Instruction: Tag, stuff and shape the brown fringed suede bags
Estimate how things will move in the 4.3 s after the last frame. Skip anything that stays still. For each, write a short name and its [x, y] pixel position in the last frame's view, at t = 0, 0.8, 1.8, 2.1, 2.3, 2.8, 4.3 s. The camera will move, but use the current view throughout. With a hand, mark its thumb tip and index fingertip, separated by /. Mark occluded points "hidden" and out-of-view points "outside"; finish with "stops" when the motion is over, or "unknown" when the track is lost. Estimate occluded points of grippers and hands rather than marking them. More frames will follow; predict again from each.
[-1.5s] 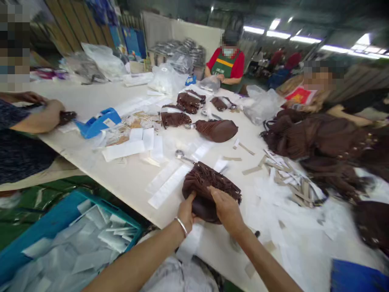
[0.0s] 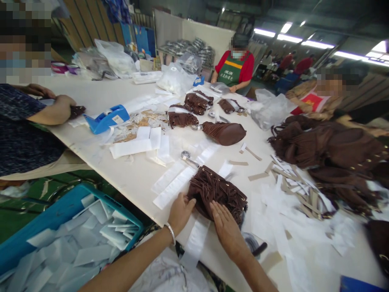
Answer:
left hand: [197, 199]/[193, 196] [187, 198]/[191, 199] [210, 223]/[210, 209] [200, 218]/[210, 208] [206, 222]/[211, 209] [214, 222]/[230, 217] [225, 227]/[228, 221]
right hand: [220, 222]/[210, 206] [219, 225]/[206, 211] [191, 178]/[188, 165] [175, 186]/[172, 176] [210, 198]/[210, 184] [238, 242]/[250, 222] [238, 231]/[237, 222]

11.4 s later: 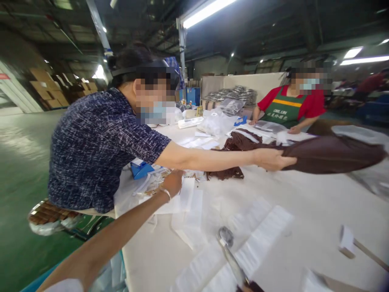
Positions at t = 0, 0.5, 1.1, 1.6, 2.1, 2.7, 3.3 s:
brown fringed suede bag: [250, 288] outside outside outside stops
kraft paper hang tag with string: hidden hidden [214, 207] outside outside outside outside

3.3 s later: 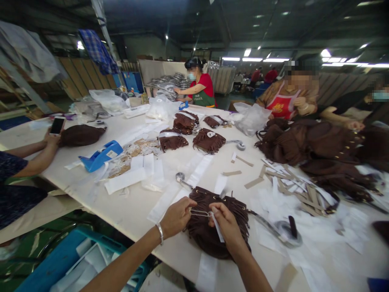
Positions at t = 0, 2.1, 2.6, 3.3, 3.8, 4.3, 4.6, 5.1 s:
brown fringed suede bag: [218, 222] [218, 222] [218, 222] [218, 222] [218, 222] [207, 210] [206, 209] [205, 207]
kraft paper hang tag with string: [213, 221] hidden hidden hidden hidden [209, 202] stops

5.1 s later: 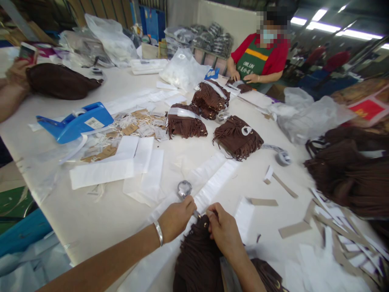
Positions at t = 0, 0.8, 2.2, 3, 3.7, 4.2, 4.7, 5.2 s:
brown fringed suede bag: [213, 261] [212, 259] [208, 279] outside stops
kraft paper hang tag with string: [225, 272] hidden hidden hidden [204, 239] [205, 233] [197, 218] [196, 216]
left hand: [188, 213]/[194, 212] [188, 211]/[193, 210] [194, 216]/[194, 221] [191, 213]/[190, 216] [197, 213]/[196, 215] [194, 219]/[201, 215] [188, 210]/[194, 205] [186, 204]/[192, 204]
right hand: [211, 211]/[209, 216] [210, 212]/[207, 217] [204, 217]/[200, 216] [203, 217]/[199, 218] [209, 212]/[207, 215] [220, 248]/[202, 226] [203, 234]/[191, 222] [203, 223]/[194, 216]

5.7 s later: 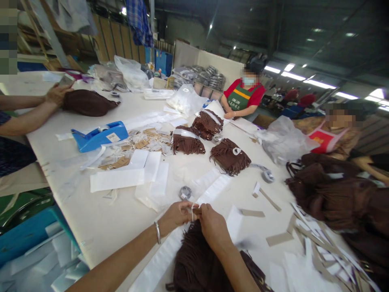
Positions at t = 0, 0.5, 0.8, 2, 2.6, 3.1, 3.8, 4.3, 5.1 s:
brown fringed suede bag: [214, 264] [215, 268] [221, 277] outside outside [238, 245] [238, 242] [224, 244] [226, 243]
kraft paper hang tag with string: [196, 211] [177, 206] [165, 203] [168, 218] stops
left hand: [198, 217]/[198, 208] [191, 211]/[197, 201] [166, 201]/[172, 194] outside outside/[231, 289] [210, 246]/[221, 233] [223, 251]/[225, 247] [229, 248]/[230, 248] [230, 240]/[229, 243]
right hand: [204, 215]/[200, 213] [195, 225]/[198, 208] [196, 227]/[201, 216] outside [284, 276]/[271, 266] [186, 195]/[182, 197] [229, 222]/[224, 216] [225, 240]/[219, 238] [222, 243]/[220, 241]

